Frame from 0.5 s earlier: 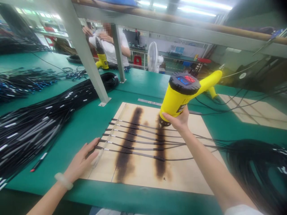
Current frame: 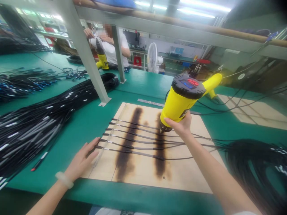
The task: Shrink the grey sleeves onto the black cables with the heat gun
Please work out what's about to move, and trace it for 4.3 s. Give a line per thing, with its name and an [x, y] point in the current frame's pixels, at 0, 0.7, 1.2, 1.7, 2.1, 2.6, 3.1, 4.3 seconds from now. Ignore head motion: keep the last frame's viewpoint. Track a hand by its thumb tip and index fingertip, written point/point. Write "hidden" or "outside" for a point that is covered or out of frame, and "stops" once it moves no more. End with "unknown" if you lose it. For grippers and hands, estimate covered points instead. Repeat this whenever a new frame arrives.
yellow heat gun: [180, 102] [183, 104] [178, 105] [179, 106] [181, 105] [181, 105] [182, 106] [181, 109]
right hand: [164, 120]/[176, 106] [165, 126]/[174, 109] [161, 126]/[174, 107] [163, 124]/[177, 106] [164, 125]/[176, 106] [164, 125]/[175, 108] [165, 125]/[177, 108] [165, 131]/[177, 112]

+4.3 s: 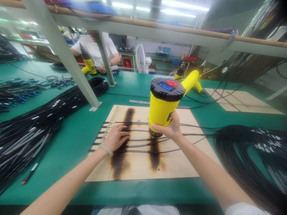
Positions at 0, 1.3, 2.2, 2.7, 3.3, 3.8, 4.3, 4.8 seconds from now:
yellow heat gun: [165, 105] [163, 106] [165, 108] [165, 109] [167, 107] [168, 107] [168, 108] [170, 115]
left hand: [129, 136]/[130, 135] [131, 141]/[131, 139] [130, 135]/[130, 134] [126, 139]/[126, 137] [127, 139]/[127, 138] [129, 141]/[129, 140] [135, 147]/[134, 146] [131, 142]/[129, 143]
right hand: [152, 127]/[162, 108] [151, 128]/[162, 108] [152, 132]/[162, 111] [153, 133]/[161, 114] [154, 132]/[164, 111] [155, 131]/[163, 112] [155, 133]/[164, 113] [155, 144]/[165, 119]

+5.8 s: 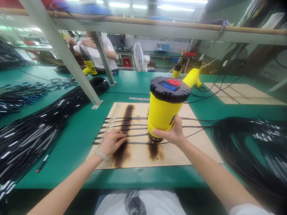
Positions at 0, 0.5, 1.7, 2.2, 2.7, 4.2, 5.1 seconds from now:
yellow heat gun: [166, 106] [165, 105] [167, 108] [158, 109] [163, 108] [156, 83] [105, 101]
left hand: [126, 137]/[126, 139] [127, 137]/[126, 139] [128, 137]/[127, 139] [127, 138]/[127, 140] [127, 138]/[127, 140] [122, 133]/[122, 134] [113, 114]/[125, 106]
right hand: [152, 133]/[163, 110] [152, 134]/[163, 110] [153, 134]/[163, 111] [147, 136]/[156, 113] [151, 135]/[161, 111] [145, 102]/[157, 91] [118, 126]/[118, 111]

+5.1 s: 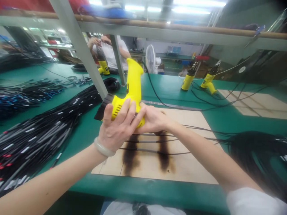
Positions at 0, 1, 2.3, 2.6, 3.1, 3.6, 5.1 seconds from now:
yellow heat gun: [127, 106] [86, 117] [89, 118] stops
bunch of black cables with grey sleeves: [147, 136] [147, 136] [148, 137] [148, 136] [148, 134] [149, 130] [168, 150]
left hand: [131, 119]/[144, 112] [101, 124]/[91, 118] [120, 139]/[122, 140] [122, 136]/[125, 134] [124, 128]/[126, 127] [124, 121]/[126, 122] [131, 140]/[133, 138]
right hand: [134, 131]/[134, 115] [183, 153]/[186, 143] [185, 145]/[191, 134] [183, 138]/[188, 129] [181, 136]/[186, 128] [180, 136]/[186, 127] [213, 152]/[209, 148]

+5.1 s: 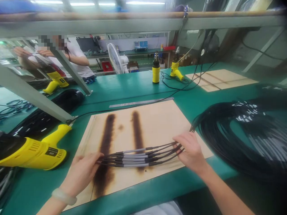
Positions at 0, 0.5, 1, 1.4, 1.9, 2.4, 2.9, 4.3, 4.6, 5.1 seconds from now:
bunch of black cables with grey sleeves: [135, 159] [138, 158] [143, 158] [146, 151] [147, 150] stops
left hand: [98, 161]/[103, 157] [102, 161]/[106, 157] [107, 162]/[113, 155] [147, 171]/[145, 142] [154, 160]/[151, 140] [151, 158]/[151, 140] [148, 159]/[150, 150] [151, 158]/[155, 160] [150, 159]/[154, 160] [150, 163]/[157, 154]
right hand: [178, 143]/[174, 141] [182, 145]/[177, 143] [184, 144]/[178, 141] [180, 138]/[174, 134] [179, 138]/[171, 133] [177, 137]/[170, 131] [178, 138]/[170, 135] [177, 139]/[169, 135] [177, 139]/[169, 134] [178, 138]/[171, 137]

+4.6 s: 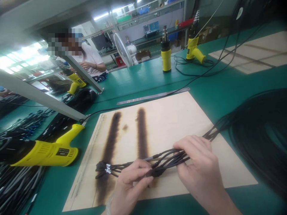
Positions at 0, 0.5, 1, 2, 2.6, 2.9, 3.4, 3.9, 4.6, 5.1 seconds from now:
bunch of black cables with grey sleeves: [143, 167] [144, 169] [150, 178] [136, 169] [136, 167] [137, 166] [137, 166] [138, 165] [135, 158] [136, 158]
left hand: [150, 179]/[155, 180] [151, 182]/[159, 176] [151, 180]/[155, 160] [136, 183]/[141, 173] [135, 176]/[140, 175] [140, 174]/[140, 180] [144, 177]/[143, 182] [144, 161]/[145, 161] [149, 185]/[148, 182] [148, 184]/[148, 185]
right hand: [188, 159]/[175, 152] [190, 159]/[178, 156] [199, 176]/[192, 180] [169, 181]/[168, 184] [167, 174]/[166, 180] [173, 179]/[173, 186] [179, 183]/[178, 190] [180, 185]/[178, 193] [179, 187]/[177, 194] [181, 189]/[179, 196]

